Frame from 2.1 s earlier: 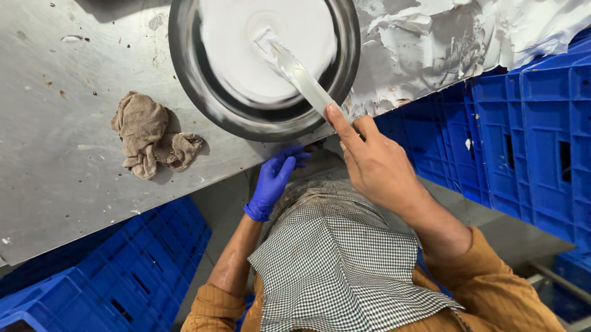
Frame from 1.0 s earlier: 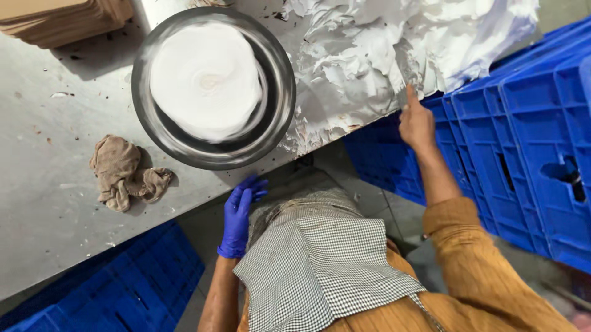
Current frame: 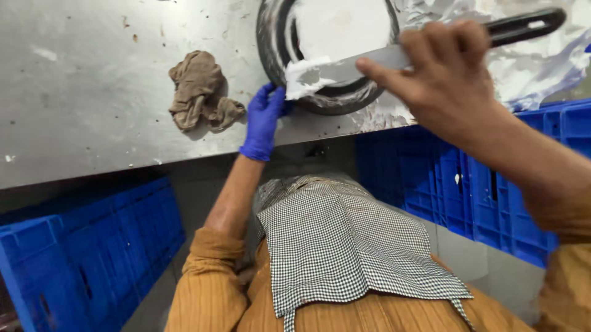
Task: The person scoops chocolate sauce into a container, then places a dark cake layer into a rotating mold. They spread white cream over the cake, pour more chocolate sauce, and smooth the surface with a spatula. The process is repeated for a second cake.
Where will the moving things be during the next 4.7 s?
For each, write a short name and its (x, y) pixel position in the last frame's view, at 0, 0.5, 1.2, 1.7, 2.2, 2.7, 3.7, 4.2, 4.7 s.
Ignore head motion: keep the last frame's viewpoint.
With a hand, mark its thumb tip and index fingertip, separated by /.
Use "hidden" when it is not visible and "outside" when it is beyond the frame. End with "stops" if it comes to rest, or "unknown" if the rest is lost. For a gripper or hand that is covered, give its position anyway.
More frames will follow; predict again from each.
metal spatula with black handle: (406, 55) (327, 11) (371, 55) (348, 26) (361, 51) (374, 44) (368, 48) (340, 37) (353, 47)
round cream-frosted cake: (342, 30) (341, 28) (346, 23) (339, 18) stops
left hand: (281, 90)/(282, 82) (303, 95)/(304, 89) (295, 89)/(295, 82) (292, 87)/(293, 80) (289, 87)/(290, 80) (291, 87)/(289, 78) (293, 89)/(288, 76) (296, 91)/(294, 83) (295, 90)/(293, 79)
right hand: (404, 69)/(370, 62) (353, 22)/(330, 11) (386, 45)/(353, 39) (373, 28)/(363, 19) (385, 39)/(366, 32) (378, 43)/(360, 32) (376, 36)/(368, 28) (357, 33)/(366, 10) (375, 29)/(361, 23)

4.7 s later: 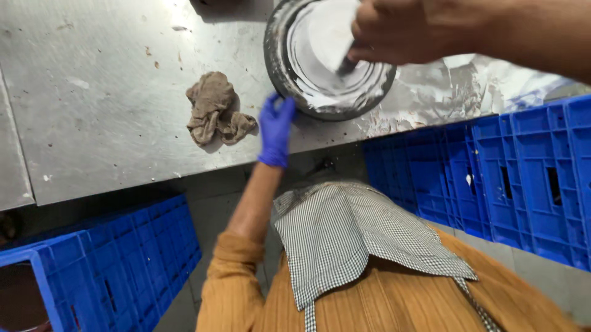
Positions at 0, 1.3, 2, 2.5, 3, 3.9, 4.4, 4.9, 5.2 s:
metal spatula with black handle: (353, 57) (369, 54) (492, 48) (441, 166) (430, 184) (406, 123) (438, 124) (415, 101) (383, 84)
round metal cake turntable: (331, 55) (331, 58) (327, 57) (327, 61) (323, 64) (316, 71) (318, 68) (314, 71) (314, 74)
round cream-frosted cake: (340, 35) (345, 40) (335, 42) (334, 56) (329, 56) (322, 61) (323, 58) (320, 64) (317, 66)
left hand: (301, 102)/(299, 92) (304, 99)/(286, 80) (242, 75)/(212, 57) (235, 82)/(219, 54) (254, 96)/(254, 85) (328, 169)/(334, 161) (262, 91)/(273, 89) (326, 140)/(322, 135) (335, 161)/(339, 150)
right hand: (372, 40)/(359, 35) (394, 36)/(372, 35) (527, 51)/(490, 41) (436, 175)/(438, 154) (430, 191)/(423, 195) (417, 136)/(408, 120) (442, 139)/(437, 125) (428, 146)/(429, 114) (394, 126)/(394, 88)

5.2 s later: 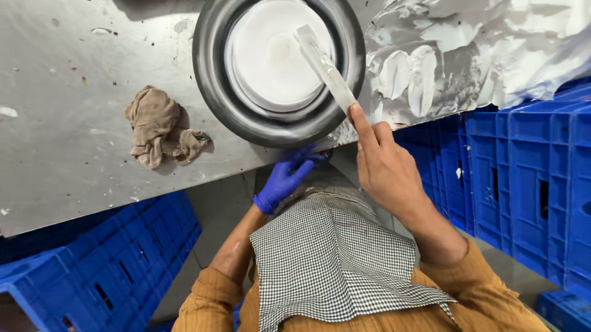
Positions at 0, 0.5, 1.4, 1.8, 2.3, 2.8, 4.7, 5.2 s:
metal spatula with black handle: (344, 97) (335, 105) (326, 112) (321, 113) (309, 117) (443, 107) (155, 134) (172, 120)
round metal cake turntable: (279, 63) (279, 63) (278, 61) (277, 60) (277, 59) (266, 56) (287, 58) (284, 58)
round cream-frosted cake: (282, 53) (283, 54) (281, 53) (278, 52) (277, 50) (267, 45) (293, 46) (291, 45)
left hand: (307, 164)/(314, 150) (305, 163)/(309, 148) (303, 163)/(308, 147) (302, 163)/(307, 146) (299, 166)/(307, 156) (293, 167)/(300, 152) (212, 141)/(220, 123) (221, 129)/(235, 116)
right hand: (358, 146)/(356, 104) (350, 155)/(346, 113) (342, 160)/(337, 118) (337, 162)/(333, 120) (327, 163)/(319, 121) (427, 122)/(450, 101) outside unknown

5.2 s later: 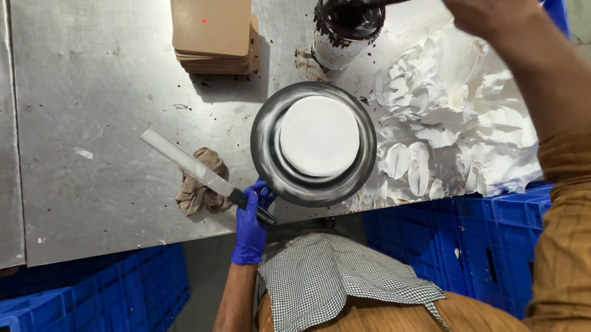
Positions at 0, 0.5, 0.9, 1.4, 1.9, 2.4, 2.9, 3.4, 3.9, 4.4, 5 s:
metal spatula with black handle: (212, 180) (216, 184) (221, 187) (222, 187) (221, 184) (220, 183) (223, 182) (221, 180) (219, 181) (191, 195) (294, 146)
chocolate-coated metal ladle: (391, 15) (393, 20) (396, 25) (375, 46) (389, 44) (412, 64) (417, 131) (383, 159) (390, 155) (398, 53) (408, 27)
left hand: (251, 192)/(264, 183) (254, 197)/(267, 188) (258, 200)/(272, 192) (258, 200)/(270, 192) (258, 198)/(269, 191) (260, 198)/(270, 189) (267, 201)/(272, 189) (266, 200)/(274, 192) (265, 201)/(274, 193) (243, 207)/(255, 205) (317, 205)/(322, 211)

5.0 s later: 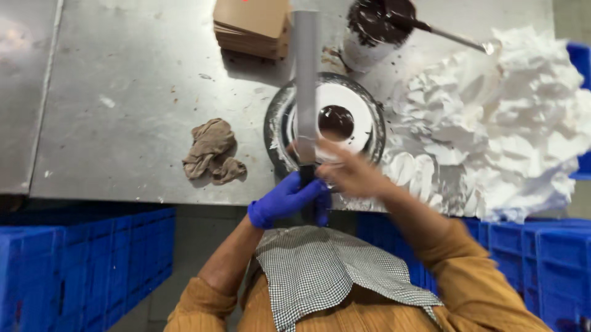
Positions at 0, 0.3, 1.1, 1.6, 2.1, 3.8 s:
metal spatula with black handle: (306, 129) (387, 140) (361, 171) (356, 175) (353, 176) hidden
round metal cake turntable: (325, 131) (325, 131) (321, 140) stops
round cream-frosted cake: (334, 120) (334, 120) (326, 132) stops
left hand: (317, 189)/(321, 198) (269, 149)/(275, 134) (277, 182)/(281, 188) (298, 204)/(304, 201) (298, 203)/(302, 199) (266, 102)/(272, 110)
right hand: (343, 149)/(328, 131) (382, 182)/(391, 148) (369, 210)/(370, 177) (366, 216)/(367, 182) (362, 217)/(364, 183) (412, 123)/(413, 114)

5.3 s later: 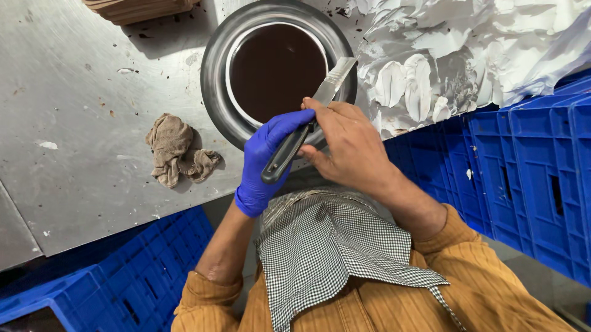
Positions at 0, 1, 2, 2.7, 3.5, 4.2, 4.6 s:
metal spatula with black handle: (309, 115) (300, 150) (289, 165) (387, 138) (278, 116) (317, 89) (322, 80)
round metal cake turntable: (279, 77) (279, 77) (279, 77) (279, 77) (286, 74) (291, 77) (293, 79)
round cream-frosted cake: (278, 74) (278, 74) (278, 74) (278, 74) (287, 67) (294, 72) (295, 74)
left hand: (311, 146)/(305, 112) (296, 173)/(292, 147) (283, 189)/(280, 166) (347, 188)/(348, 157) (326, 122)/(325, 119) (255, 115)/(237, 99) (256, 117)/(239, 100)
right hand: (299, 151)/(308, 98) (285, 187)/(297, 135) (272, 205)/(282, 152) (389, 174)/(395, 147) (323, 103)/(279, 98) (368, 68)/(330, 71) (386, 57)/(344, 62)

